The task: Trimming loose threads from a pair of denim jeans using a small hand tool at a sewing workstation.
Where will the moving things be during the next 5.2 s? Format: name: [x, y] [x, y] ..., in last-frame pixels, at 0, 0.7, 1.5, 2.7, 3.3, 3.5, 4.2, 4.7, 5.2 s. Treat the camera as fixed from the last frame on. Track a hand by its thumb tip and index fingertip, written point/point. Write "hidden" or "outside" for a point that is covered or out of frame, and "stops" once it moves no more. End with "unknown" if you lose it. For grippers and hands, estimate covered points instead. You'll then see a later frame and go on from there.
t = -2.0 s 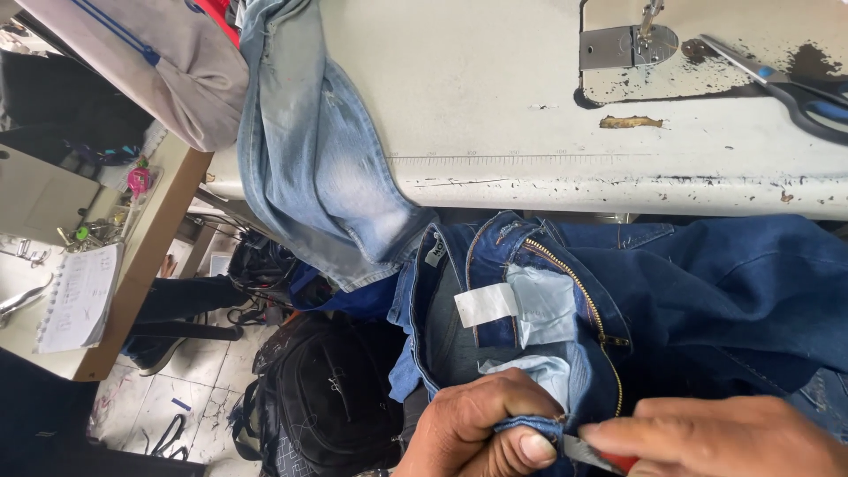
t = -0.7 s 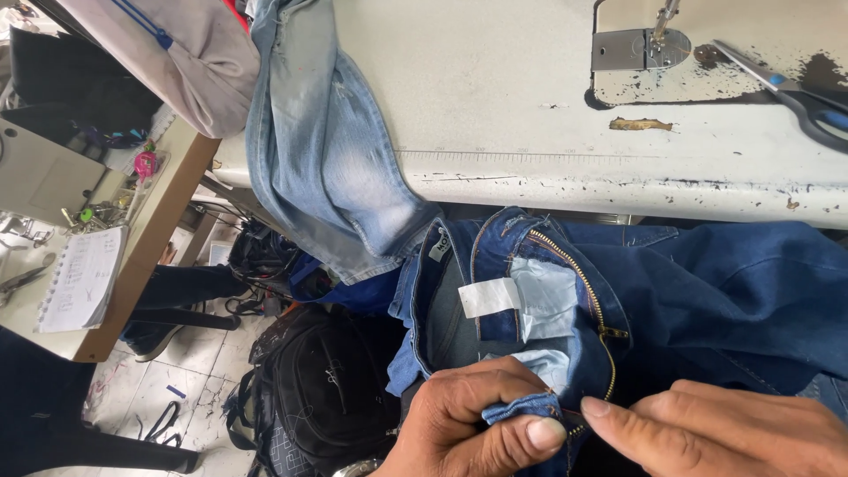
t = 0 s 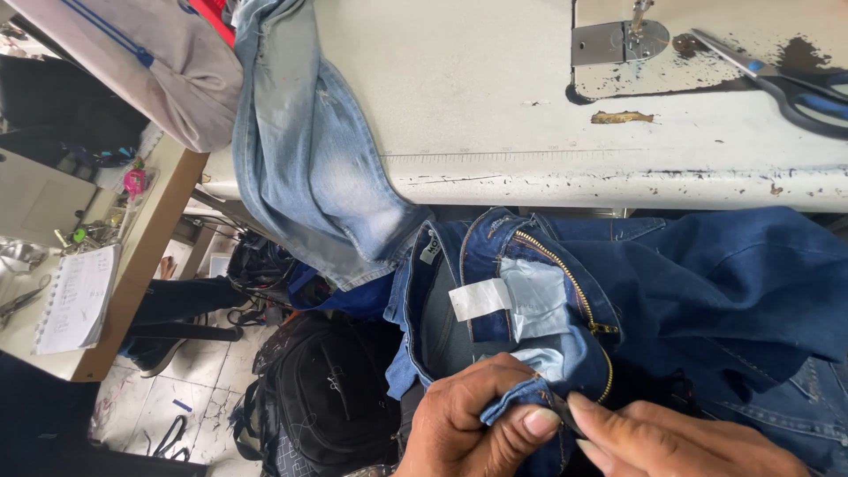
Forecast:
dark blue denim jeans: [599, 313] [601, 327] [582, 338] [548, 334] [555, 320] [558, 328] [545, 332] [536, 334] [549, 328]
small red-handled blade: [567, 415] [596, 451] [636, 433] hidden hidden [668, 384] hidden hidden [657, 418]
left hand: [554, 415]/[552, 409] [564, 443]/[556, 446] outside/[552, 447] [510, 428]/[528, 409] [516, 396]/[522, 402] [482, 344]/[494, 336] [490, 355]/[495, 343] [498, 369]/[508, 347] [492, 342]/[497, 326]
right hand: [586, 449]/[572, 388] [604, 467]/[585, 435] [657, 445]/[660, 444] [569, 413]/[572, 409] [559, 353]/[569, 338] [580, 346]/[583, 371] [563, 395]/[567, 374] [560, 419]/[543, 416] [551, 418]/[567, 444]

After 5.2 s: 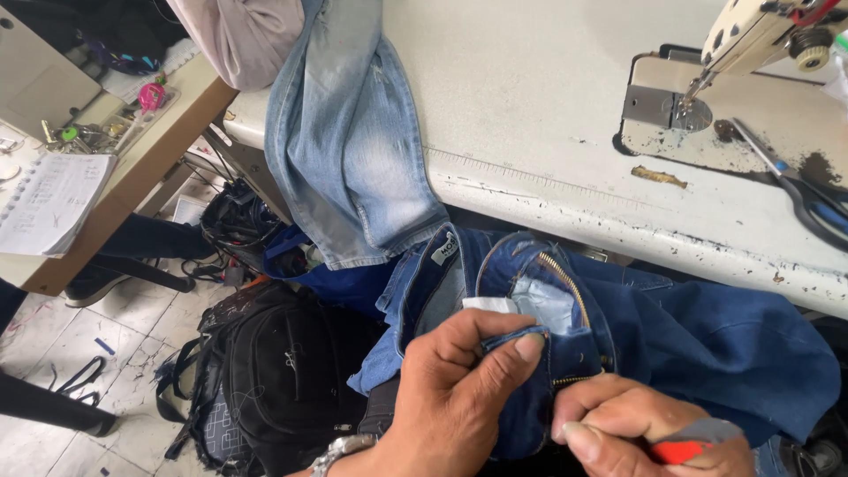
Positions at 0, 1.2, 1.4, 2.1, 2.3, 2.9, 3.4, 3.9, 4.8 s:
dark blue denim jeans: [592, 344] [607, 343] [608, 341] [630, 344] [641, 340] [605, 348] [607, 341] [621, 335] [617, 335]
small red-handled blade: [682, 448] [605, 410] [612, 402] [564, 396] [585, 392] [549, 394] [561, 397] [568, 412] [539, 394]
left hand: [537, 345]/[538, 331] [520, 355]/[509, 364] [523, 356]/[513, 366] [563, 389]/[555, 407] [578, 456]/[559, 406] [502, 369]/[488, 332] [523, 376]/[531, 373] [552, 368]/[551, 367] [563, 383]/[565, 371]
right hand: [576, 430]/[583, 458] [605, 425]/[589, 377] [616, 429]/[618, 362] [597, 429]/[570, 381] [611, 422]/[594, 374] [562, 422]/[555, 374] [572, 427]/[576, 366] [560, 426]/[575, 351] [554, 445]/[565, 380]

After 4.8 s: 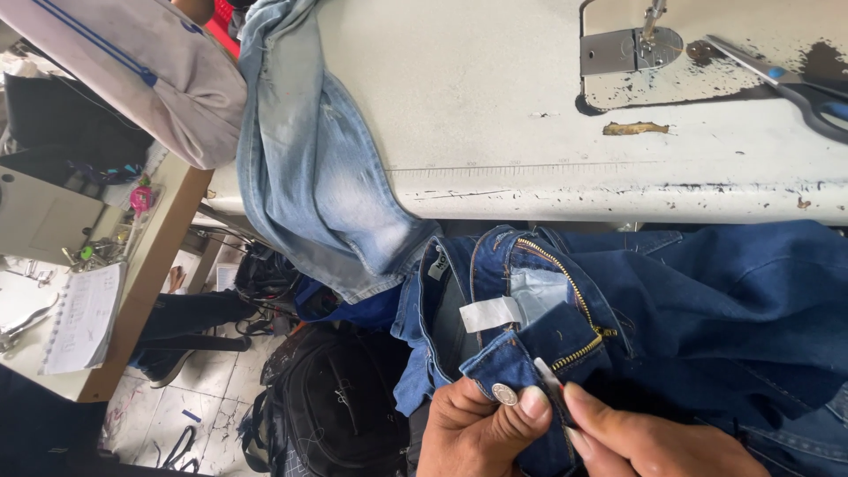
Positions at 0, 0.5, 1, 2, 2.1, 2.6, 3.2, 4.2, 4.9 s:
dark blue denim jeans: [596, 329] [598, 331] [595, 337] [597, 338] [597, 338] [591, 339] [596, 347] [598, 364] [590, 365]
small red-handled blade: [558, 395] [562, 401] [566, 415] [585, 431] [586, 433] [566, 420] [569, 429] outside [577, 464]
left hand: [548, 394]/[552, 379] [550, 394]/[555, 387] [534, 406]/[531, 401] [535, 395]/[551, 375] [537, 399]/[552, 381] [541, 401]/[564, 380] [559, 438]/[562, 422] [577, 470]/outside outside/[569, 436]
right hand: [585, 446]/[581, 374] [578, 434]/[575, 374] [595, 461]/[572, 397] [598, 467]/[591, 398] [597, 469]/[588, 397] [571, 456]/[558, 375] [630, 463]/[575, 425] outside outside/[571, 449]

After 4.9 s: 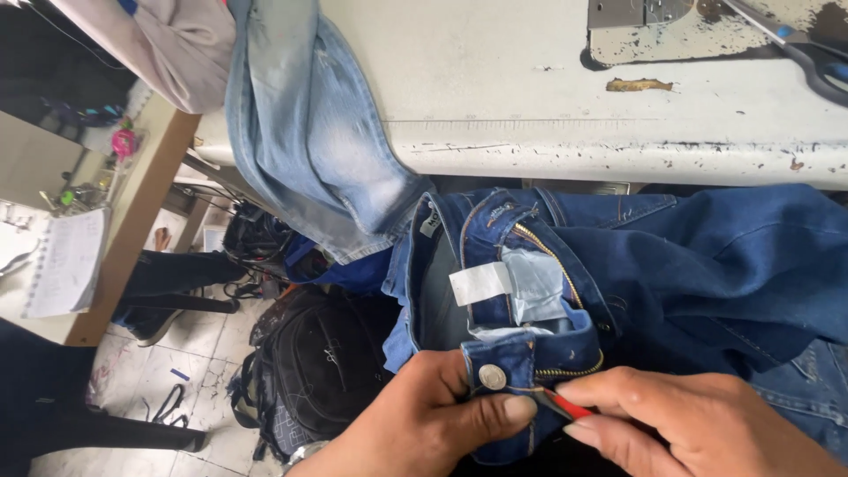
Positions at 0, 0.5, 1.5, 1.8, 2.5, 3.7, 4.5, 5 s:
dark blue denim jeans: [594, 299] [608, 289] [612, 279] [619, 278] [605, 280] [594, 291] stops
small red-handled blade: [567, 405] [619, 381] [587, 367] [595, 381] [580, 368] [588, 436] [589, 449] [576, 432]
left hand: [532, 404]/[567, 369] [561, 348]/[537, 375] [588, 353]/[594, 345] [584, 356]/[590, 350] [564, 359]/[590, 336] [564, 382]/[529, 403] [555, 372]/[512, 397] [547, 353]/[523, 380]
right hand: [586, 435]/[562, 393] [607, 384]/[584, 329] [601, 387]/[604, 338] [590, 373]/[585, 325] [624, 357]/[582, 347] [602, 469]/[585, 431] [607, 476]/[588, 444] [597, 467]/[582, 438]

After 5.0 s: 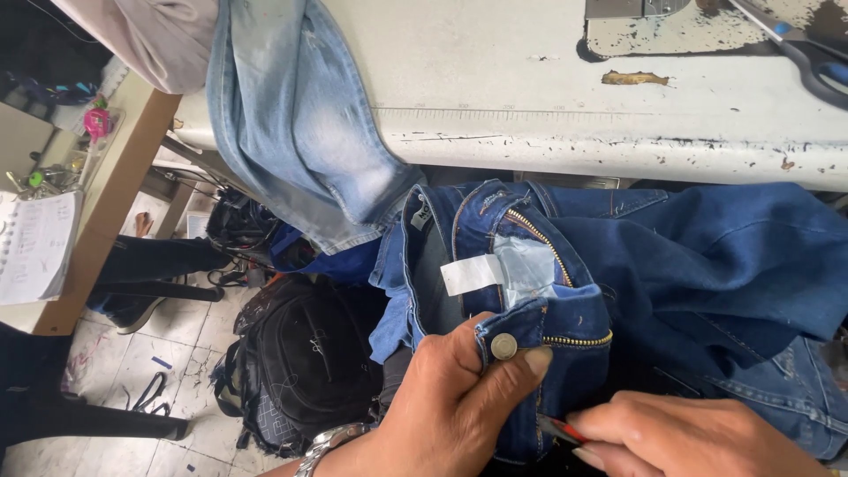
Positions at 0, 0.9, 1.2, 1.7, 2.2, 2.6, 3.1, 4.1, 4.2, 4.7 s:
dark blue denim jeans: [587, 291] [587, 296] [587, 292] [556, 297] [555, 296] [557, 290] [555, 295] [535, 286] stops
small red-handled blade: [566, 429] [566, 454] [569, 455] [574, 397] [548, 436] [546, 439] [634, 344] [579, 295] [602, 298] [605, 291]
left hand: [541, 352]/[515, 379] [548, 364]/[517, 386] [542, 351]/[518, 375] [532, 319]/[519, 356] [504, 292]/[513, 362] [502, 287]/[509, 365] [499, 324]/[511, 360] [521, 427]/[527, 402] [520, 426]/[521, 402] [527, 443]/[562, 388]
right hand: [586, 465]/[571, 436] [579, 476]/[569, 469] outside/[583, 467] [592, 426]/[604, 402] [577, 389]/[597, 377] [600, 393]/[607, 383] [671, 333]/[662, 311] [590, 328]/[603, 328] [596, 338]/[593, 327] [605, 334]/[601, 322]

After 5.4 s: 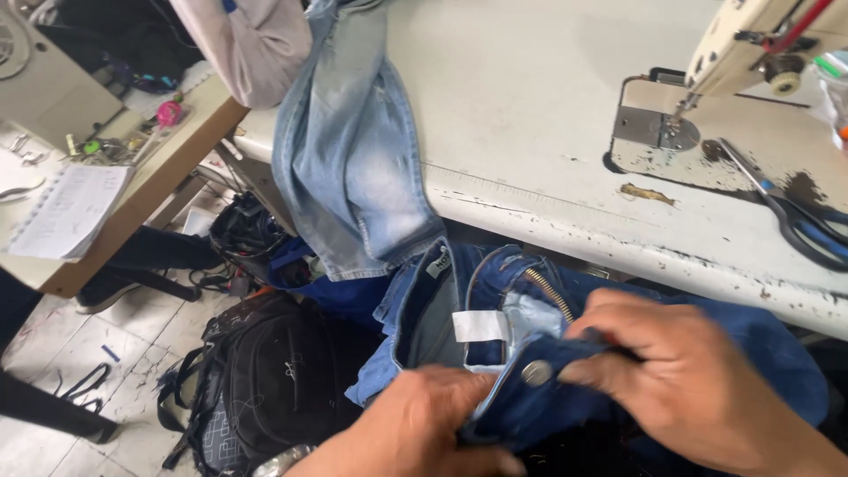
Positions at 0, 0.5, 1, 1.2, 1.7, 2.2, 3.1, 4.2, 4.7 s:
dark blue denim jeans: [563, 347] [565, 352] [529, 360] [525, 354] [517, 354] [508, 351] [521, 351] stops
small red-handled blade: [654, 392] [681, 415] [627, 420] [589, 423] [500, 430] [521, 419] [510, 454] [640, 391] [603, 395]
left hand: [510, 446]/[516, 387] [431, 322]/[400, 293] [467, 446]/[483, 445] [479, 466]/[497, 442] outside/[460, 467] outside/[463, 475] outside/[470, 475] outside/[490, 469] outside
right hand: [574, 376]/[578, 347] [565, 457]/[549, 437] outside/[514, 464] [576, 471]/[538, 419] [532, 428]/[519, 408] [541, 445]/[552, 447] [546, 397]/[545, 382] [578, 378]/[575, 351] [563, 394]/[550, 359]

